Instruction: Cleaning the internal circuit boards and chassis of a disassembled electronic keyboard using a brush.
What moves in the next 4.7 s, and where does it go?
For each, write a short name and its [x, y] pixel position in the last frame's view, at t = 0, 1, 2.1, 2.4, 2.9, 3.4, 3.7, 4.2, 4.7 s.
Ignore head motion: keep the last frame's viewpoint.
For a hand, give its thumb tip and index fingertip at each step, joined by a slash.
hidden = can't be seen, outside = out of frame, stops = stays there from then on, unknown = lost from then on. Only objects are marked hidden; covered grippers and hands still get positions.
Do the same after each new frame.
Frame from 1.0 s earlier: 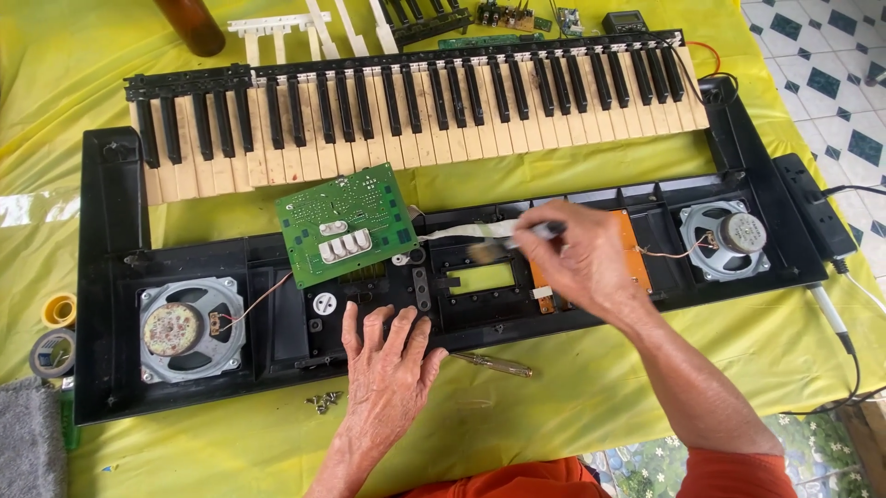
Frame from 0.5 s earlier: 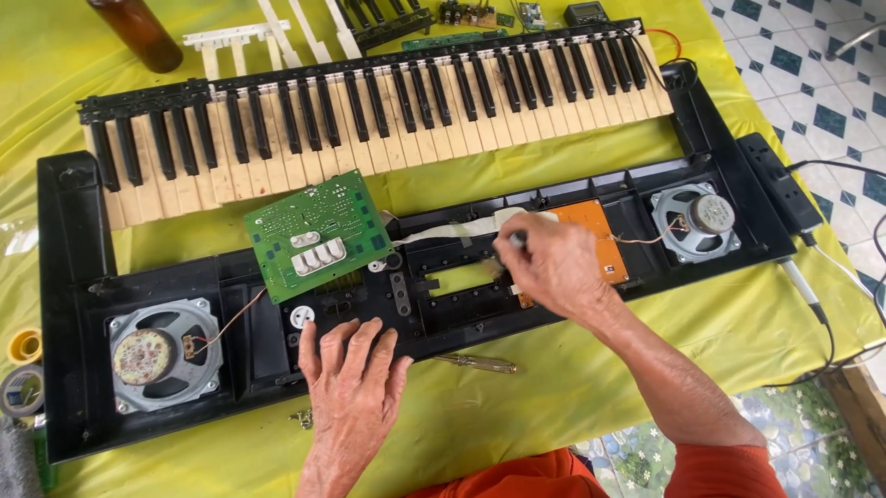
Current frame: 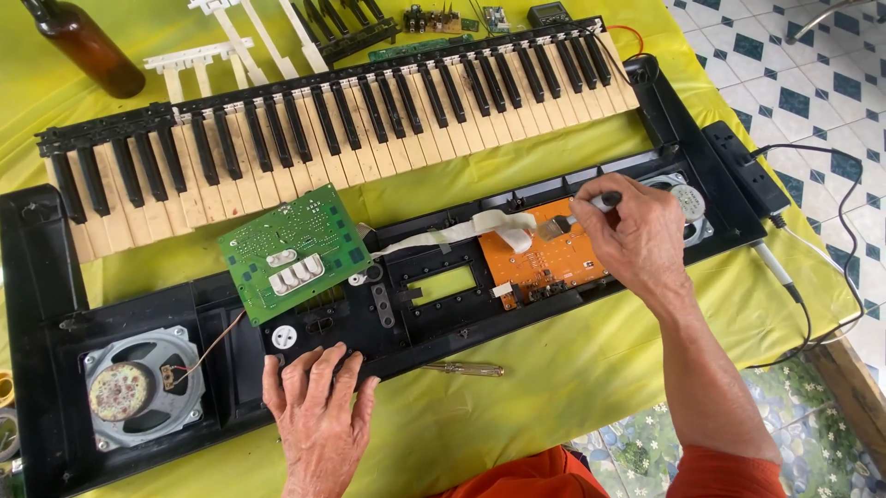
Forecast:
paintbrush with black handle: [579, 216] [670, 220] [629, 321] stops
small clear-handled screwdriver: [464, 368] [464, 368] [464, 368] [464, 368] [484, 367] [426, 402] [451, 385] [481, 379] [481, 379]
left hand: [375, 377]/[357, 359] [359, 387]/[348, 364] [316, 427]/[323, 422] [295, 482]/[281, 461] outside outside outside [300, 488]/[294, 463] [447, 397]/[447, 357]
right hand: [578, 198]/[582, 199] [686, 210]/[687, 201] [516, 356]/[517, 342] [466, 376]/[476, 356] [494, 373]/[488, 353] [461, 404]/[448, 389] [490, 382]/[488, 380] [488, 369]/[475, 368] [496, 364]/[488, 368]

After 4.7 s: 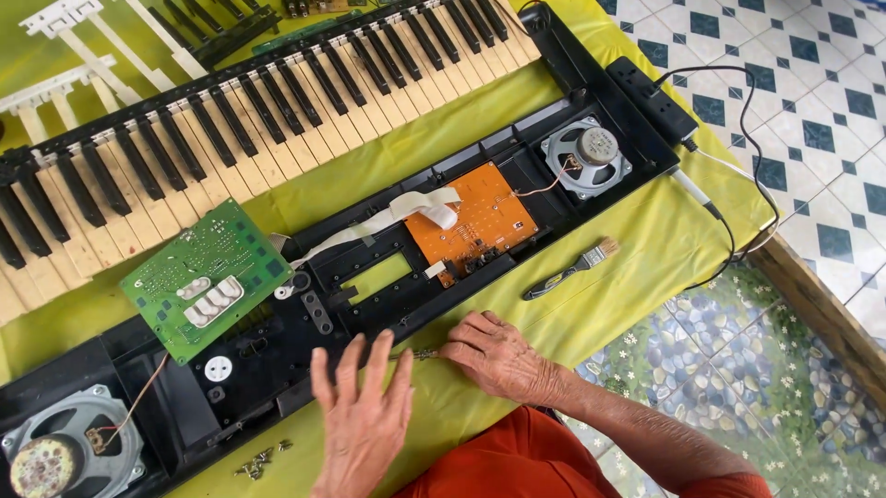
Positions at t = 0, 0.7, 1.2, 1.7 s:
white-handled corded soldering iron: [694, 191] [704, 198] [735, 185] hidden
left hand: [412, 386]/[405, 348] [423, 372]/[421, 376] stops
right hand: [453, 345]/[445, 350] [693, 207]/[709, 187] [743, 196]/[745, 190] outside

